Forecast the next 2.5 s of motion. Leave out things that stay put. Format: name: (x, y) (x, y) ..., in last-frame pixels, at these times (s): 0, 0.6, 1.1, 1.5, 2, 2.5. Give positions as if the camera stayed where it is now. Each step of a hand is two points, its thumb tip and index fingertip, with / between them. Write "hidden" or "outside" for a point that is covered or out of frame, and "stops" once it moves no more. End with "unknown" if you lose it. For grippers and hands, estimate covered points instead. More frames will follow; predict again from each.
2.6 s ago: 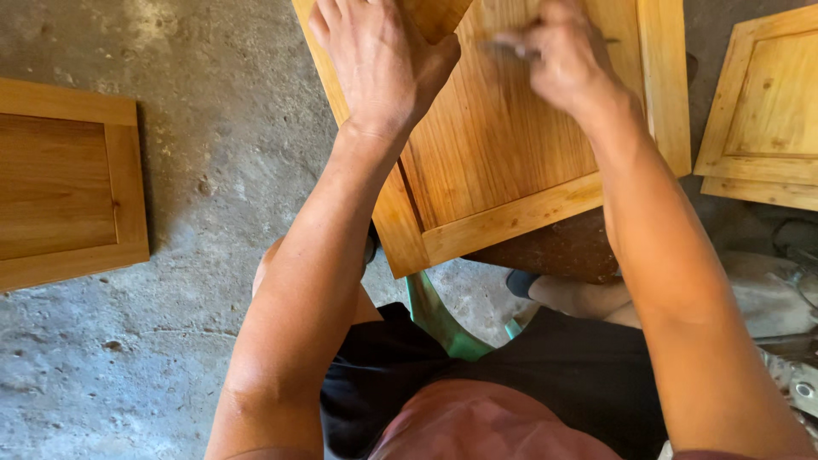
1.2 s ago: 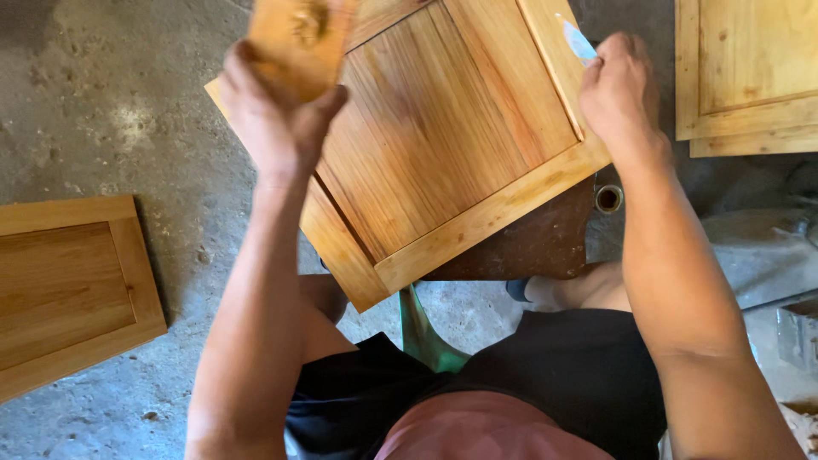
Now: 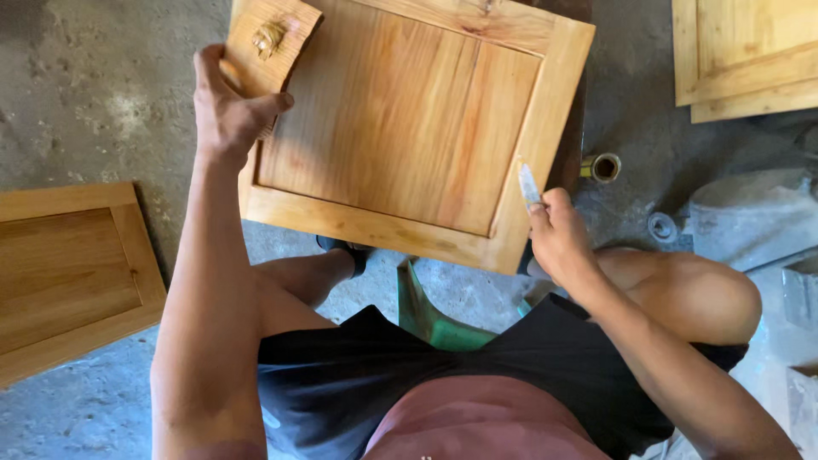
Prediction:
small wooden board with putty: (268, 49) (402, 28) (426, 29) (344, 1) outside (203, 14)
metal putty knife: (530, 189) (523, 43) (460, 51) (571, 4) (531, 34) (529, 29)
left hand: (285, 100)/(224, 41) (398, 95)/outside (417, 104)/(356, 7) (375, 67)/outside (302, 46)/outside (248, 49)/outside
right hand: (535, 198)/(544, 201) (557, 72)/(546, 54) (497, 74)/(478, 55) (591, 40)/(575, 28) (554, 53)/(542, 36) (552, 47)/(542, 36)

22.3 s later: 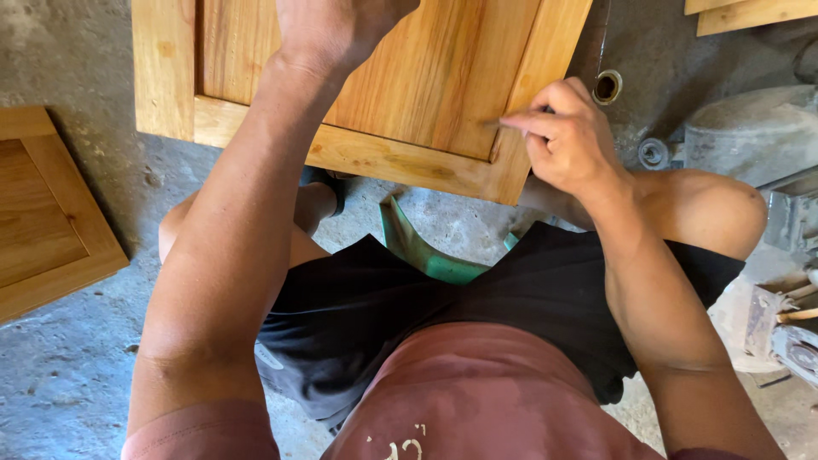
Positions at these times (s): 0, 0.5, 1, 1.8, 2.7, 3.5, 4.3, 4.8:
wooden panel cabinet door: (383, 70) (383, 70) (383, 70) (383, 70) (383, 70) (383, 70) (383, 70) outside
small wooden board with putty: hidden hidden hidden outside outside outside (579, 4) (640, 1)
metal putty knife: (501, 123) (502, 103) (520, 74) (558, 15) outside (502, 42) (655, 21) (719, 33)
right hand: (529, 126)/(501, 120) (528, 112)/(505, 110) (545, 86)/(533, 71) (562, 42)/(563, 27) (567, 29)/outside (525, 61)/(527, 29) (588, 51)/(594, 49) (653, 49)/(655, 45)

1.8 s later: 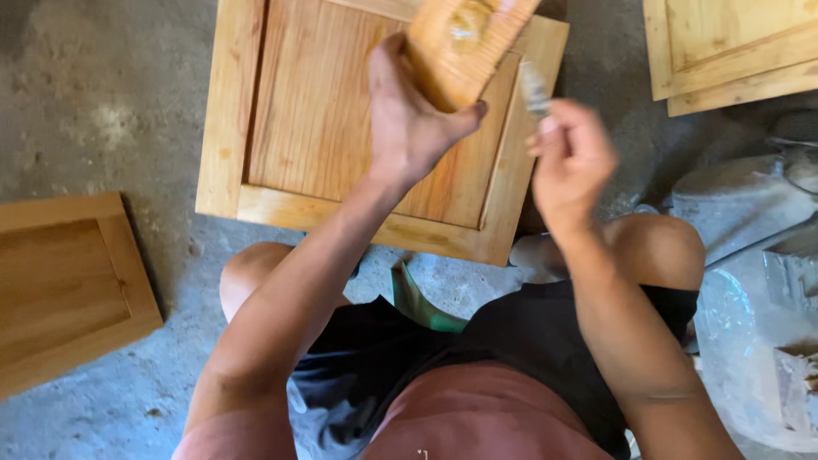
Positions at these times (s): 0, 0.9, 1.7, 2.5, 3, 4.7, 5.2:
wooden panel cabinet door: (368, 112) (368, 112) (368, 112) (368, 112) (354, 96) (270, 156) (288, 190)
small wooden board with putty: (467, 41) (455, 45) (455, 43) (555, 82) (608, 78) (507, 143) (496, 151)
metal putty knife: (534, 93) (526, 80) (490, 114) (620, 94) (679, 102) (563, 132) (525, 154)
left hand: (477, 100)/(404, 29) (443, 109)/(390, 16) (449, 103)/(389, 18) (497, 68)/(468, 31) (381, 15)/outside (157, 262)/(146, 231) (152, 220)/(120, 217)
right hand: (539, 114)/(540, 102) (542, 104)/(543, 74) (511, 128)/(509, 104) (566, 117)/(571, 116) (624, 114)/(625, 111) (529, 157)/(535, 157) (504, 172)/(525, 153)

